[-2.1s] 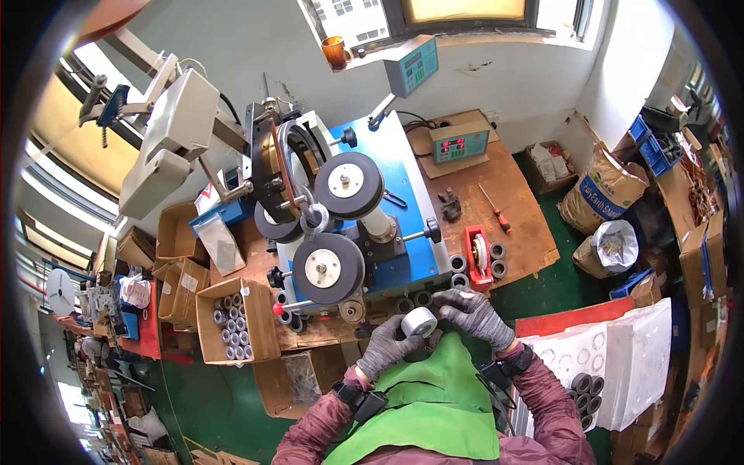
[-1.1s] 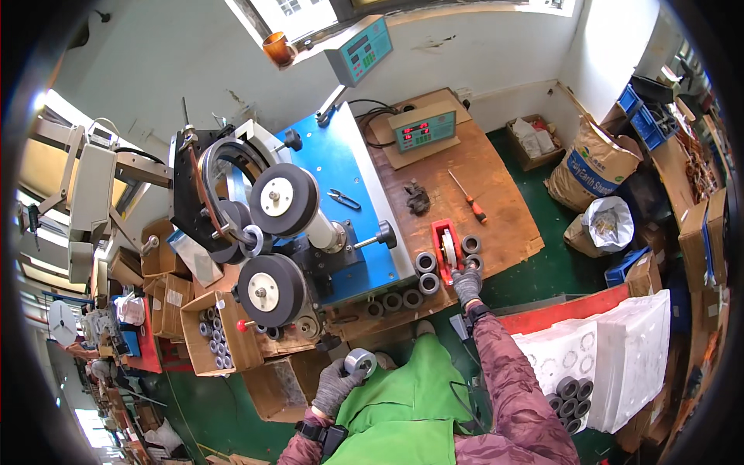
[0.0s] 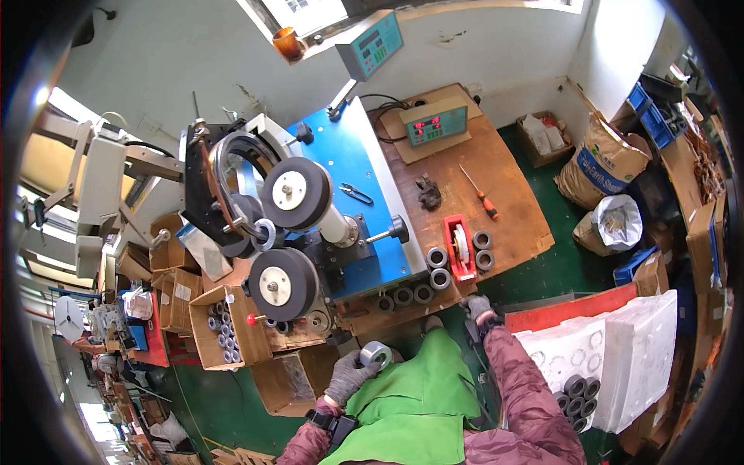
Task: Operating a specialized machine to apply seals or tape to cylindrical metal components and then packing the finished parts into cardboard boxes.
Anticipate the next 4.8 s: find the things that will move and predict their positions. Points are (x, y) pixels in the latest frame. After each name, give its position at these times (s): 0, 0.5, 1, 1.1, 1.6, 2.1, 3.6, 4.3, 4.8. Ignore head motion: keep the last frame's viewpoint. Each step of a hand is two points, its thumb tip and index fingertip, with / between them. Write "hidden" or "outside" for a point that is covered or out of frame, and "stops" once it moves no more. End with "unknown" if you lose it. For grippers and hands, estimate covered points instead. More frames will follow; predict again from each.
tape-wrapped metal ring: (375, 355) (389, 350) (346, 364) (322, 363) (240, 345) (219, 343) stops
grey knit work glove: (349, 377) (356, 370) (316, 391) (298, 390) (237, 356) (218, 342) (528, 397) (465, 394) (404, 389)
left hand: (378, 365)/(371, 358) (385, 368)/(380, 348) (333, 381)/(341, 360) (305, 376)/(317, 359) (242, 349)/(236, 347) (220, 334)/(222, 331) unknown
right hand: (459, 301)/(461, 304) (389, 359)/(385, 335) (432, 344)/(434, 334) (455, 335)/(459, 328) (481, 357)/(484, 358) (476, 371)/(484, 370) (552, 376)/(542, 385) (478, 370)/(471, 377) (421, 366)/(419, 375)

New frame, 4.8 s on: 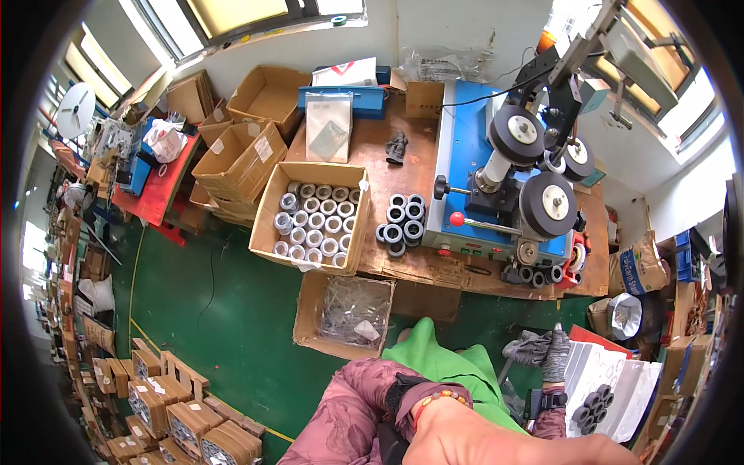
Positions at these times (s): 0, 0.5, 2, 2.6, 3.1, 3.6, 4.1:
grey knit work glove: (527, 348) (522, 354) (545, 345) (531, 350) (530, 356) (534, 346) (511, 334)
right hand: (561, 327)/(550, 336) (557, 331)/(546, 342) (567, 320)/(560, 328) (558, 327)/(547, 335) (556, 333)/(546, 341) (557, 322)/(549, 331) (544, 302)/(537, 315)

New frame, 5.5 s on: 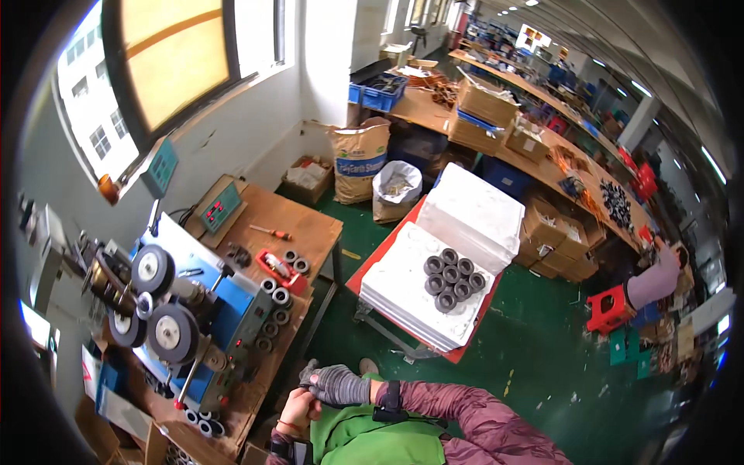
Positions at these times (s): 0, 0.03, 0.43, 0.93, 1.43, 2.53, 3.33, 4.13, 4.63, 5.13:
grey knit work glove: (310, 377) (314, 372) (331, 316) (360, 286) (346, 304) (325, 317) (331, 319) (375, 357) (280, 373) (266, 371)
left hand: (314, 396)/(318, 398) (316, 393)/(318, 395) (335, 320)/(339, 311) (369, 282)/(378, 273) (362, 307)/(361, 297) (318, 290)/(328, 291) (316, 301)/(343, 286) (366, 345)/(405, 324) (258, 358)/(271, 350) (250, 362)/(268, 361)
right hand: (311, 388)/(312, 385) (312, 384)/(314, 381) (337, 333)/(340, 331) (351, 324)/(355, 320) (358, 317)/(359, 315) (348, 337)/(346, 329) (344, 352)/(340, 346) (350, 393)/(345, 385) (320, 418)/(314, 410) (309, 387)/(303, 379)

